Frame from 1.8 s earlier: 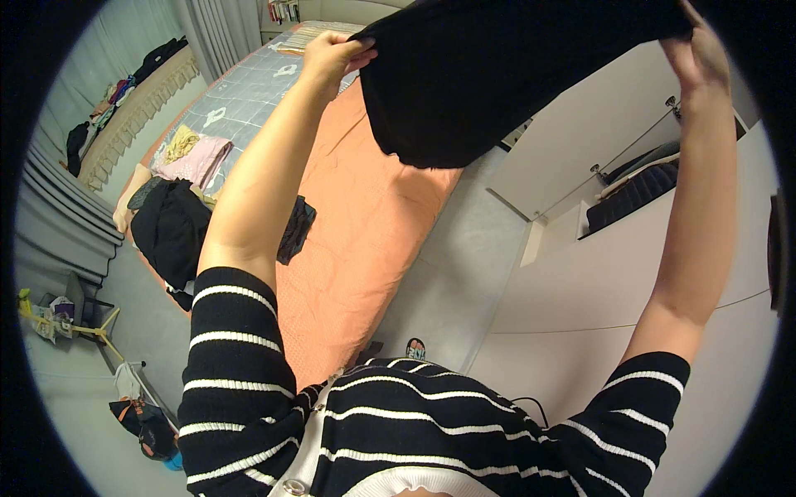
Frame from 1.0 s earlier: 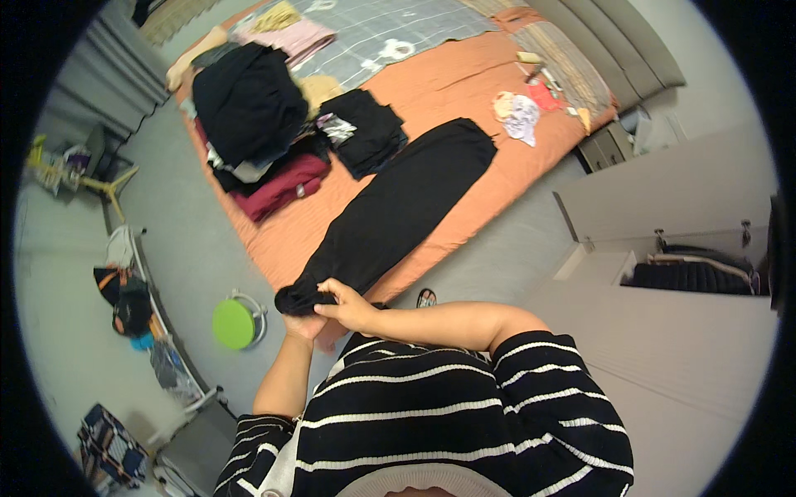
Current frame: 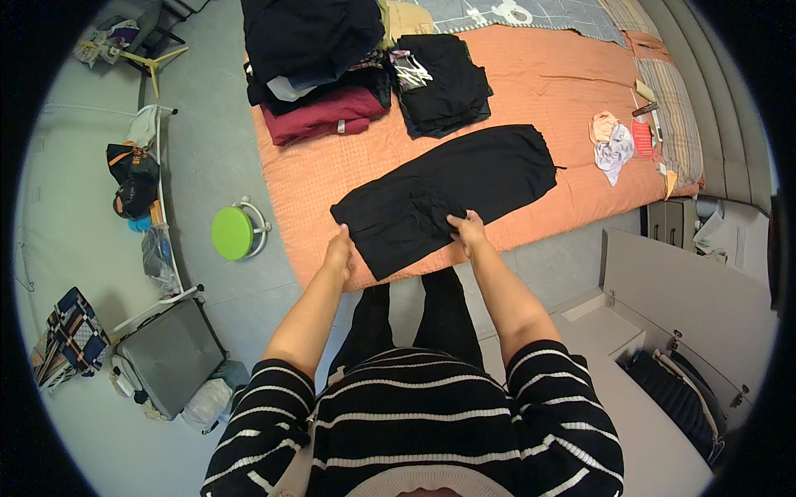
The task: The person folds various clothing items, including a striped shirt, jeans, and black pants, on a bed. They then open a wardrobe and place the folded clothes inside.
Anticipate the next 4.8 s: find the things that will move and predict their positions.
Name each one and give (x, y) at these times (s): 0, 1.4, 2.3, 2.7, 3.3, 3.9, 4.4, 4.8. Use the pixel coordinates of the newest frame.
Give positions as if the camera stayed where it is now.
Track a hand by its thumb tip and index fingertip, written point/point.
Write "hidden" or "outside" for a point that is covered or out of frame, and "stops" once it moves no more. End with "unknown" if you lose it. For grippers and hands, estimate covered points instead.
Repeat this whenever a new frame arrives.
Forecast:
black pants: (445, 196) (433, 200) (395, 208) (398, 207) (381, 209) (382, 198) (378, 195) (415, 186)
left hand: (344, 227)/(349, 237) (345, 256)/(333, 233) (348, 246)/(335, 229) (403, 231)/(397, 201) (280, 247)/(291, 230) (293, 243)/(309, 238) (317, 223)/(303, 208) (397, 203)/(381, 195)
right hand: (449, 217)/(457, 212) (516, 174)/(531, 158) (405, 205)/(410, 192) (448, 186)/(462, 176) (511, 168)/(515, 157) (405, 204)/(409, 179) (444, 193)/(455, 186) (468, 175)/(467, 182)

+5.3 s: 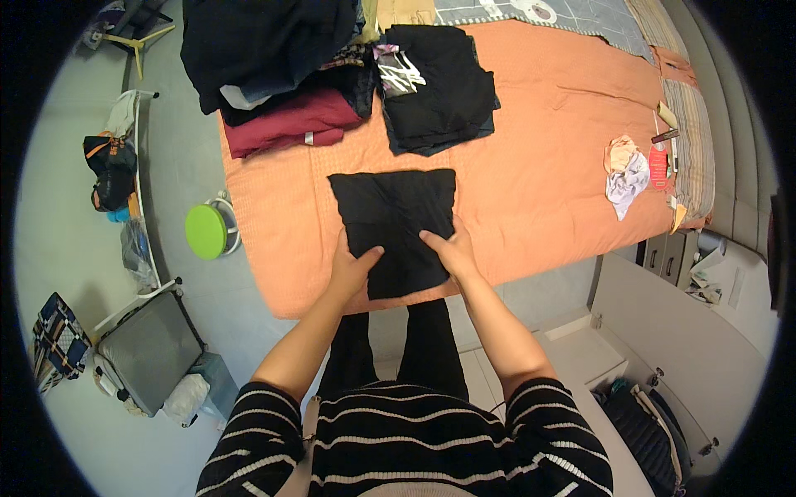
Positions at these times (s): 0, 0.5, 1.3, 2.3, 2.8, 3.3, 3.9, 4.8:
black pants: (396, 230) (428, 82) (439, 127) stops
wardrobe door with long black handle: (622, 462) (622, 462) (622, 462) outside outside outside outside (530, 486)
light denim jacket: hidden hidden hidden hidden outside outside outside (581, 496)
left hand: (381, 246)/(365, 220) (412, 133)/(396, 91) (507, 296)/(530, 256) (642, 442)/(649, 442) (642, 469)/(636, 470) (646, 466)/(634, 494) (595, 461)/(584, 474) (613, 469)/(608, 483)
right hand: (425, 229)/(436, 211) (456, 106)/(482, 75) (548, 314)/(571, 289) (632, 432)/(627, 427) (619, 401)/(617, 408) (586, 403)/(584, 409) (549, 438)/(545, 449) (584, 455)/(569, 467)

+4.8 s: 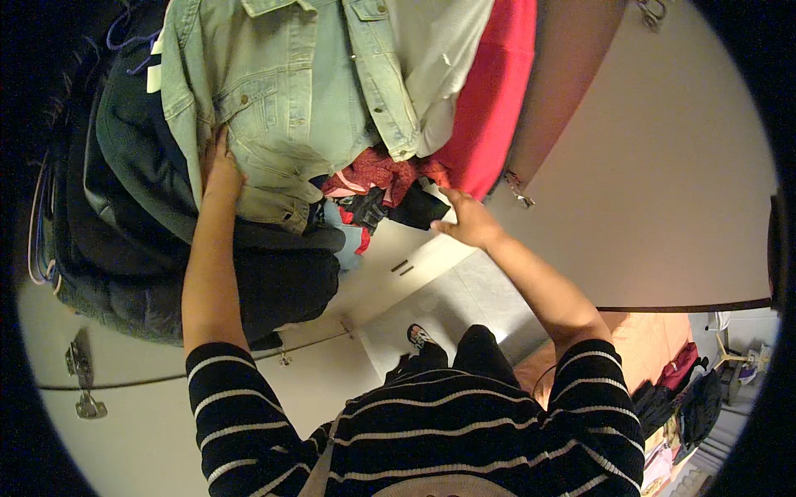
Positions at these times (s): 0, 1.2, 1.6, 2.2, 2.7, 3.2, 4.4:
bundle of red and black clothes: (379, 193) (368, 189) (381, 191) (374, 190) (379, 193) (418, 250) (614, 393)
light denim jacket: (292, 99) (272, 112) (283, 117) (292, 129) (295, 112) stops
left hand: (245, 175)/(231, 140) (253, 149)/(255, 132) (268, 157)/(276, 136) (271, 165)/(282, 143) (310, 225)/(314, 203) (358, 199)/(360, 197) (544, 322)/(539, 306)
right hand: (436, 229)/(439, 191) (387, 190)/(393, 184) (380, 201)/(403, 193) (370, 198)/(382, 192) (373, 200)/(380, 180) (439, 303)/(450, 278) (593, 438)/(608, 437)

